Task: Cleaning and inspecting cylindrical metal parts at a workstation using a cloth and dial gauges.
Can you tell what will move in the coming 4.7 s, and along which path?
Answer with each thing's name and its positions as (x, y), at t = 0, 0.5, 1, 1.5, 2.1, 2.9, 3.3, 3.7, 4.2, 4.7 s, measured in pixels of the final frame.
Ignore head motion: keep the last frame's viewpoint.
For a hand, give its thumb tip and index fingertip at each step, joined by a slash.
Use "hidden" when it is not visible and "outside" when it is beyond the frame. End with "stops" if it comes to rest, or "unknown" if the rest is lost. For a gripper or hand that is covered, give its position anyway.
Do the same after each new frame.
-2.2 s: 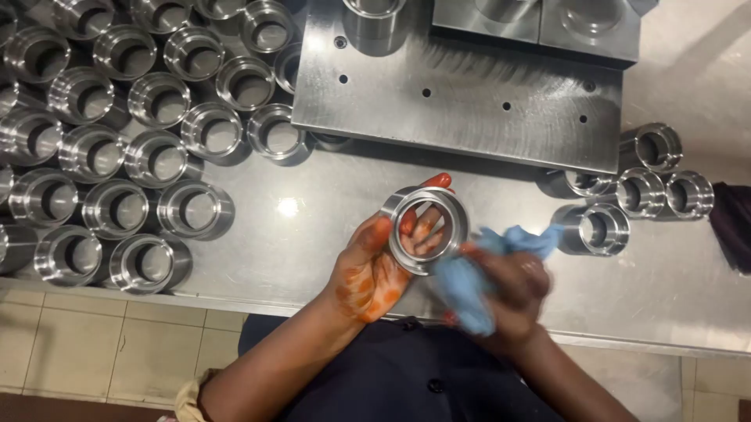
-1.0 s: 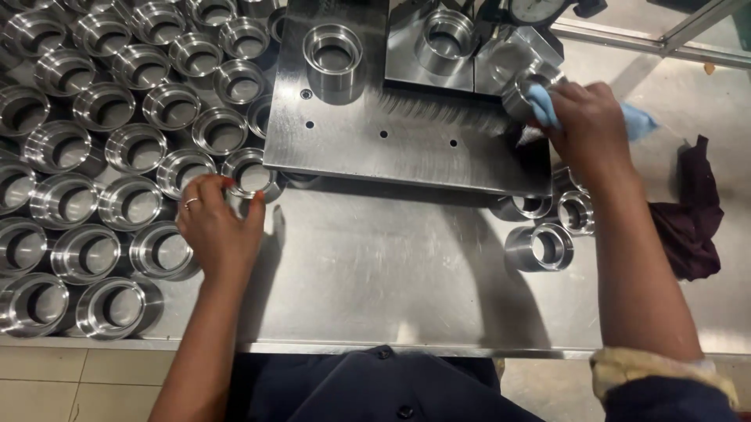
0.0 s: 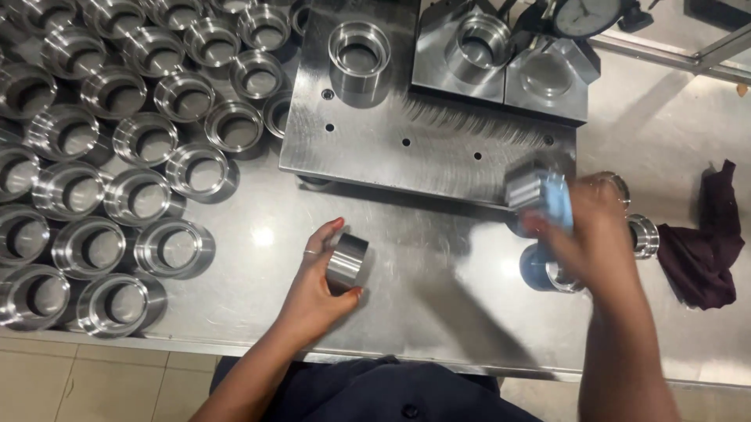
light blue cloth: (556, 205) (521, 281) (509, 261) (465, 291) (461, 271) (588, 173) (610, 101) (621, 110) (666, 169) (632, 268)
cylindrical steel ring: (528, 189) (536, 261) stops
cylindrical steel ring: (347, 261) (449, 279) (446, 289) (427, 290) (417, 259) (568, 141) (572, 79) (615, 128) (655, 174) (657, 186)
cylindrical steel ring: (173, 249) (173, 249) (173, 249) (173, 249) (173, 249) (173, 249) (197, 252) (293, 272) (341, 287) (450, 299)
left hand: (361, 293)/(358, 254) (455, 333)/(465, 290) (459, 357)/(471, 286) (447, 335)/(445, 266) (375, 244)/(405, 234) (287, 251)/(264, 214) (242, 262)/(204, 261) (319, 288)/(300, 269) (356, 310)/(340, 294) (451, 331)/(460, 298)
right hand: (534, 221)/(529, 216) (453, 330)/(460, 322) (435, 307)/(455, 305) (441, 290)/(431, 270) (440, 282)/(437, 261) (573, 189)/(573, 172) (566, 109)/(578, 94) (548, 91)/(560, 87) (652, 173)/(672, 177) outside/(660, 241)

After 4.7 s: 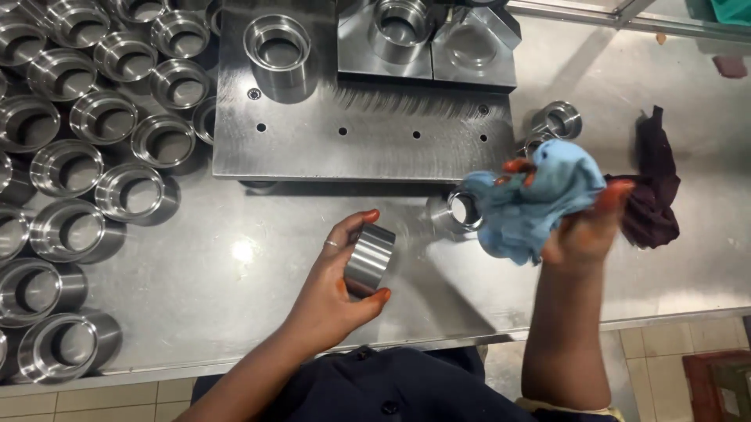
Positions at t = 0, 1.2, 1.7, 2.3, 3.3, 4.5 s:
light blue cloth: (534, 199) (408, 233) (407, 244) (384, 296) (465, 41) (582, 225)
cylindrical steel ring: (370, 260) (355, 264) (353, 258) (348, 267) (458, 44) (574, 238)
left hand: (387, 294)/(389, 262) (383, 312)/(385, 247) (328, 242)/(367, 214) (318, 228)/(359, 223) (262, 283)/(247, 249) (387, 288)/(386, 264)
right hand: (629, 197)/(553, 169) (386, 263)/(388, 230) (394, 259)/(396, 233) (366, 329)/(357, 288) (448, 57)/(467, 54) (564, 236)/(582, 225)

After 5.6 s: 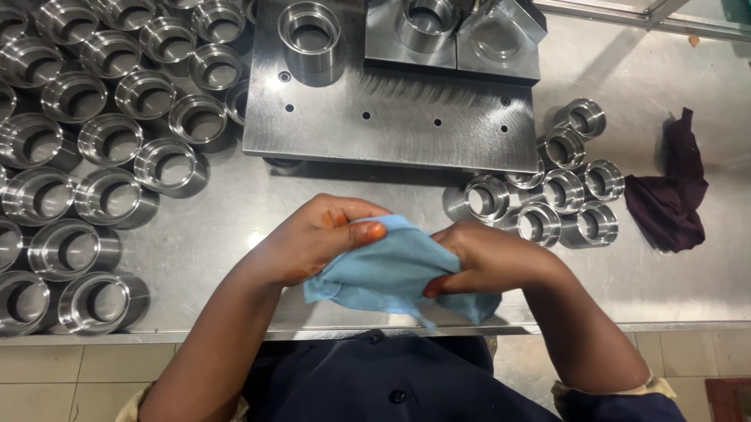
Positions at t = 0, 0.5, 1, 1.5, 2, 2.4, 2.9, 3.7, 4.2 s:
light blue cloth: (387, 270) (391, 221) (386, 250) (375, 289) (442, 272) (456, 217) (420, 235) (374, 263) (391, 235)
cylindrical steel ring: (284, 164) (284, 164) (284, 164) (284, 164) (280, 168) (335, 228) (399, 269) (351, 230) (355, 224)
left hand: (380, 231)/(398, 229) (310, 250)/(322, 241) (367, 235)/(341, 195) (364, 263)/(371, 247) (306, 195)/(278, 159) (363, 262)/(336, 199) (419, 309)/(417, 250) (311, 236)/(367, 195) (321, 201)/(349, 192)
right hand: (434, 301)/(430, 284) (458, 249)/(456, 245) (396, 215)/(408, 181) (405, 298)/(405, 282) (438, 275)/(422, 242) (429, 243)/(430, 211) (383, 239)/(390, 218) (361, 296)/(390, 274) (369, 247)/(380, 219)

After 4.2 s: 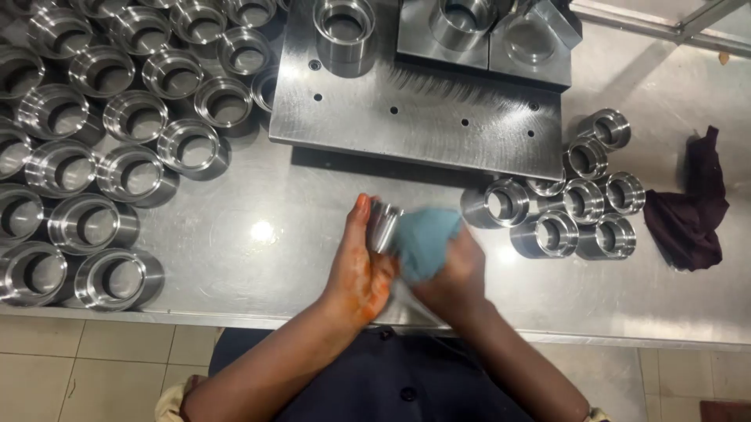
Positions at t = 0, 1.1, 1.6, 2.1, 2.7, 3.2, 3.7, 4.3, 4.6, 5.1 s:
light blue cloth: (425, 240) (560, 63) (542, 46) (526, 37) (565, 61) (573, 98) (567, 54) (584, 64) stops
cylindrical steel ring: (386, 227) (528, 59) (518, 51) (508, 48) (531, 55) (532, 62) (533, 62) (550, 50) stops
cylindrical steel ring: (116, 280) hidden (103, 264) (189, 276) (257, 273) (265, 275) (268, 274) stops
left hand: (358, 202)/(382, 195) (174, 250)/(114, 240) (157, 258)/(74, 261) (219, 278)/(193, 273) (292, 281)/(272, 270) (294, 285)/(274, 273) (294, 284)/(274, 273) stops
right hand: (401, 250)/(414, 224) (543, 90)/(545, 80) (523, 67)/(543, 60) (514, 56)/(535, 59) (568, 88)/(567, 57) (529, 64)/(537, 61) (545, 82)/(560, 60) (566, 92)/(579, 69) (566, 90)/(578, 71) (544, 81)/(574, 76)

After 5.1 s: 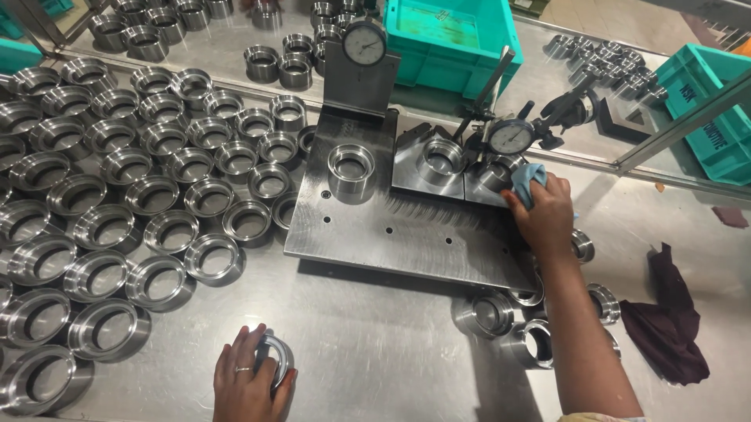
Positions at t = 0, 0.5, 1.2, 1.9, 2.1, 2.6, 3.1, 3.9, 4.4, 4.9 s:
right hand: (503, 196)/(525, 192) (506, 191)/(517, 180) (507, 189)/(518, 180) (508, 189)/(517, 180) (507, 189)/(518, 180) (506, 189)/(518, 182) (507, 189)/(517, 179) (507, 187)/(517, 179) (507, 188)/(517, 180) (506, 189)/(516, 172)

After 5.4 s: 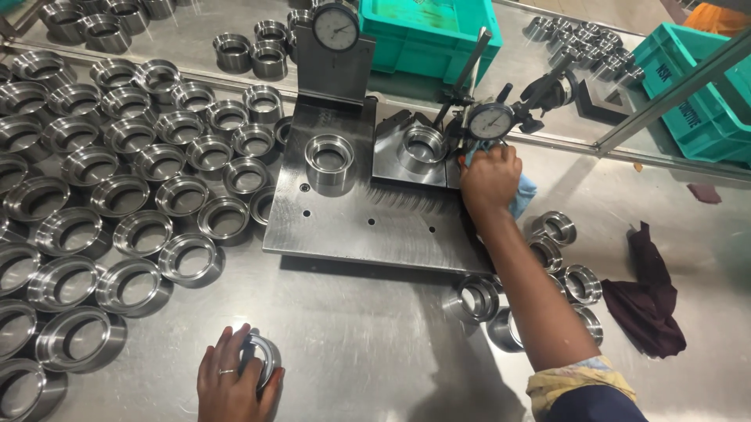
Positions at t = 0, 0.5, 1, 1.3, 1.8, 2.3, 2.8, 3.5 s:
light blue cloth: (516, 185) (501, 159) (514, 186) (499, 158) (523, 185) (496, 162) (497, 161) (509, 288)
cylindrical steel ring: (474, 152) (478, 163) (474, 154) (476, 164) (474, 159) (476, 167) (476, 168) (480, 266)
left hand: (278, 375)/(261, 366) (278, 375)/(261, 367) (279, 378)/(263, 368) (278, 376)/(263, 365) (283, 375)/(264, 366) (282, 378)/(267, 369) (281, 377)/(265, 366) (291, 382)/(270, 373)
right hand: (462, 164)/(479, 162) (483, 176)/(500, 168) (462, 162)/(477, 163) (482, 169)/(498, 164) (466, 166)/(483, 164) (477, 178)/(488, 167) (478, 179)/(495, 169) (483, 296)/(493, 288)

